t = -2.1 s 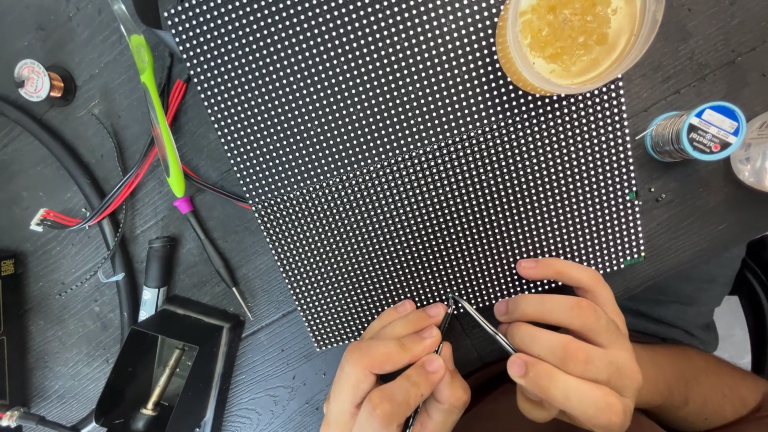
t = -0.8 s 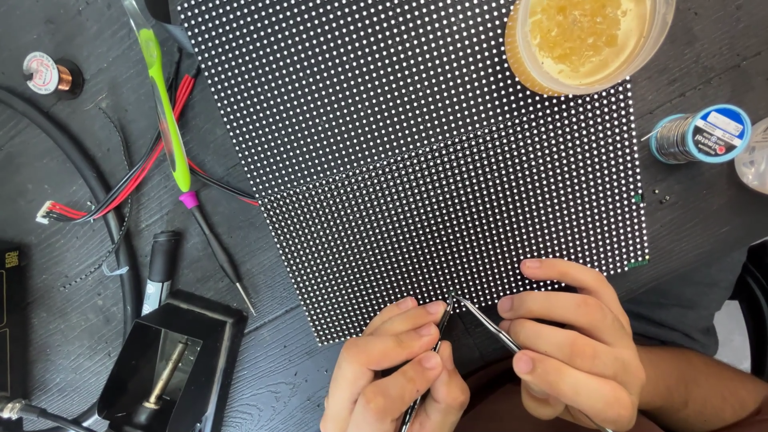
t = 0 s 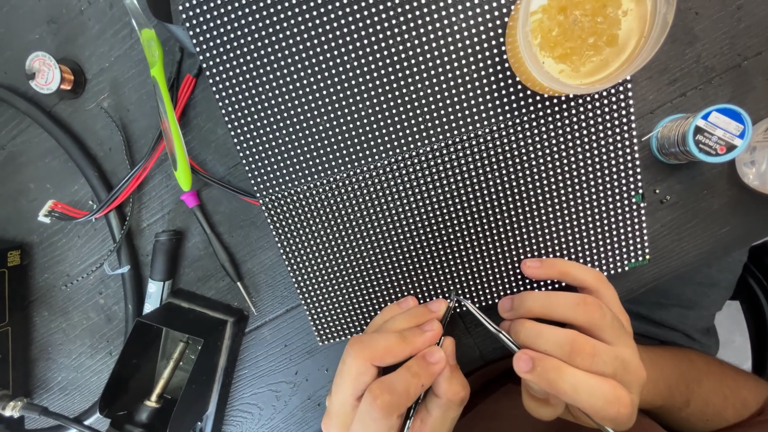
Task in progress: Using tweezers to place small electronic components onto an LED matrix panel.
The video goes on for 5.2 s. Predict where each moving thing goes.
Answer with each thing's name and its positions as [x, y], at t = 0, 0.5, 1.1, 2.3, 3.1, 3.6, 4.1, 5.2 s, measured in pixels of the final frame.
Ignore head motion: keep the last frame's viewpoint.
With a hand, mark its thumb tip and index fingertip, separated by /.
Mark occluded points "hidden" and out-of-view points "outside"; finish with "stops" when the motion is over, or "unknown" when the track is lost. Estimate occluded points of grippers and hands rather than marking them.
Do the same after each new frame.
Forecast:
silver perforated tweezers: [524, 356] [523, 355] [524, 355] [532, 358] [550, 358] [555, 355] [557, 351] [563, 350]
right hand: [541, 391]/[530, 362] [539, 392]/[526, 360] [541, 391]/[530, 362] [540, 374]/[530, 356] [541, 358]/[527, 342] [545, 354]/[525, 339] [543, 348]/[525, 336] [552, 345]/[535, 335]

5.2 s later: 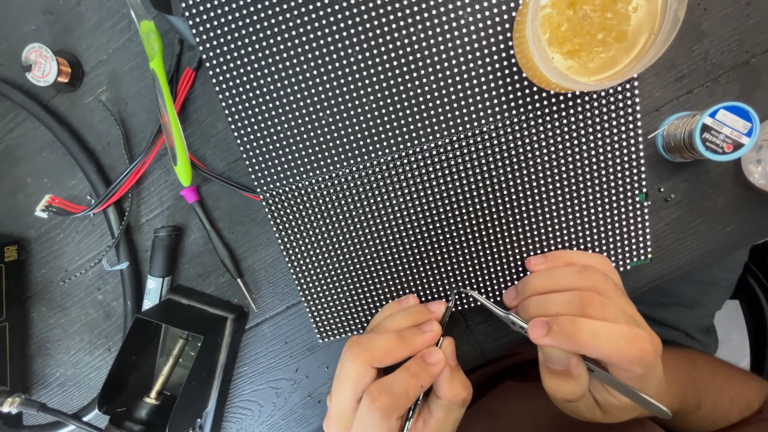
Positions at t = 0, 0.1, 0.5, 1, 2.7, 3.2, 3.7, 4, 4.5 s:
black tweezers: [432, 359] [432, 359] [433, 359] [433, 359] hidden hidden [391, 363] [351, 332] [349, 218]
silver perforated tweezers: [565, 349] [565, 349] [566, 349] [564, 348] [596, 410] [587, 407] [695, 391] outside outside
right hand: [554, 344]/[537, 334] [555, 345]/[536, 332] [553, 342]/[538, 335] [551, 343]/[534, 333] outside outside/[711, 430] outside outside outside

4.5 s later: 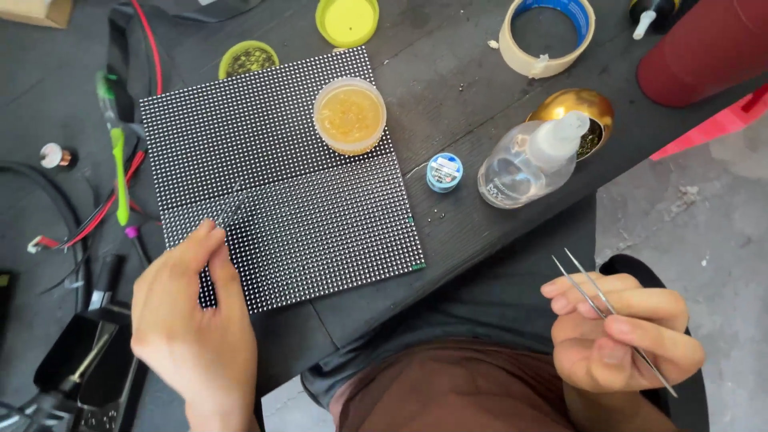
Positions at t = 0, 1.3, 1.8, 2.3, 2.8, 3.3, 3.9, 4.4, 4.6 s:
black tweezers: [216, 240] [220, 226] [220, 226] [211, 212] hidden hidden hidden hidden hidden
silver perforated tweezers: [616, 323] [273, 355] [263, 231] stops
left hand: [211, 238]/[219, 231] [267, 329]/[262, 314] [245, 256]/[236, 229] [225, 199]/[215, 194] [337, 286]/[345, 288] [373, 291]/[386, 273] [391, 280]/[390, 284] [422, 279]/[417, 285] [429, 278]/[435, 296]
right hand: [616, 338]/[620, 325] [415, 308]/[403, 254] [398, 279]/[383, 243] [402, 265]/[394, 236] [423, 282]/[396, 226] [435, 278]/[400, 229] [434, 270]/[399, 227] [431, 267]/[407, 235] [441, 255]/[402, 238]

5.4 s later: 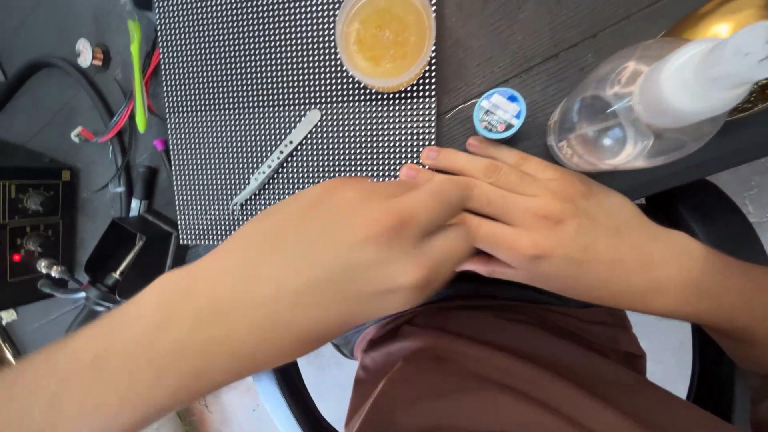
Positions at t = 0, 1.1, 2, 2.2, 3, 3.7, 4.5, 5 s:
left hand: [400, 241]/[423, 240] [397, 244]/[375, 272] [445, 261]/[455, 300] [405, 235]/[428, 264] [391, 251]/[402, 246] [590, 179]/[603, 143] [382, 242]/[406, 249] [392, 248]/[419, 250]
right hand: [448, 252]/[426, 201] [454, 249]/[414, 189] [463, 243]/[412, 190] [451, 269]/[438, 211] [448, 259]/[414, 201] [446, 267]/[404, 224] [451, 273]/[428, 219] [453, 273]/[435, 219]

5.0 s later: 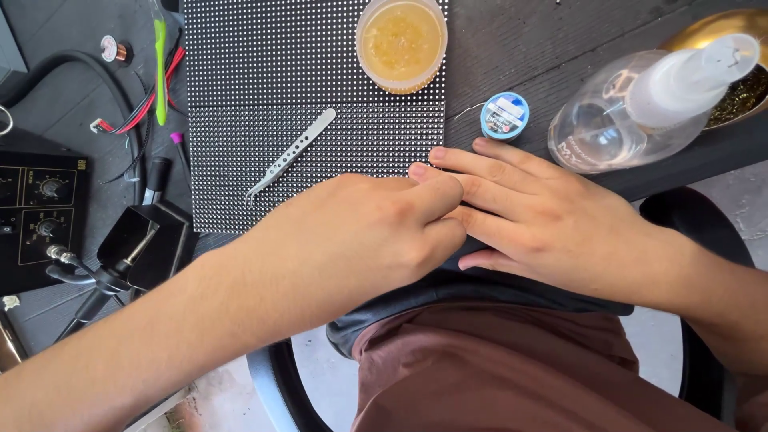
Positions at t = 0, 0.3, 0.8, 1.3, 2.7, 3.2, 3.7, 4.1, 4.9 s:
black tweezers: hidden hidden hidden [361, 174] [236, 157] stops
silver perforated tweezers: [292, 152] [292, 152] [292, 152] [292, 152] [292, 152] [340, 207] [426, 304] [347, 284] [421, 257]
left hand: [403, 228]/[428, 230] [426, 234]/[440, 250] [417, 191]/[430, 180] [349, 171]/[333, 162] unknown
right hand: [458, 255]/[443, 202] [466, 241]/[418, 197] [440, 256]/[406, 201] [442, 256]/[406, 187] [451, 237]/[392, 212] [453, 235]/[396, 184] [428, 273]/[400, 255] [417, 256]/[428, 220] [416, 215]/[401, 160]

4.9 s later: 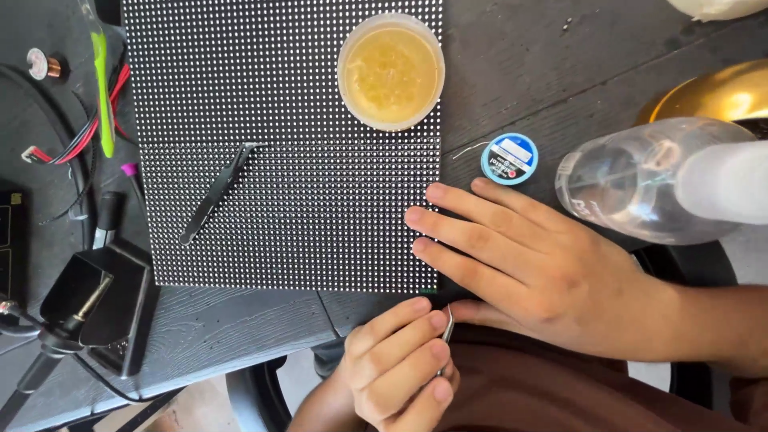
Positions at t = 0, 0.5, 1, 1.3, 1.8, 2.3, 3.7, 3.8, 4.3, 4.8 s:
silver perforated tweezers: [442, 348] [434, 330] [435, 323] [433, 323] stops
left hand: [447, 362]/[441, 386] [446, 340]/[436, 353] [440, 325]/[439, 345] [439, 324]/[438, 343] stops
right hand: [435, 303]/[417, 244] [438, 302]/[415, 236] [442, 294]/[417, 234] [438, 292]/[417, 232] stops

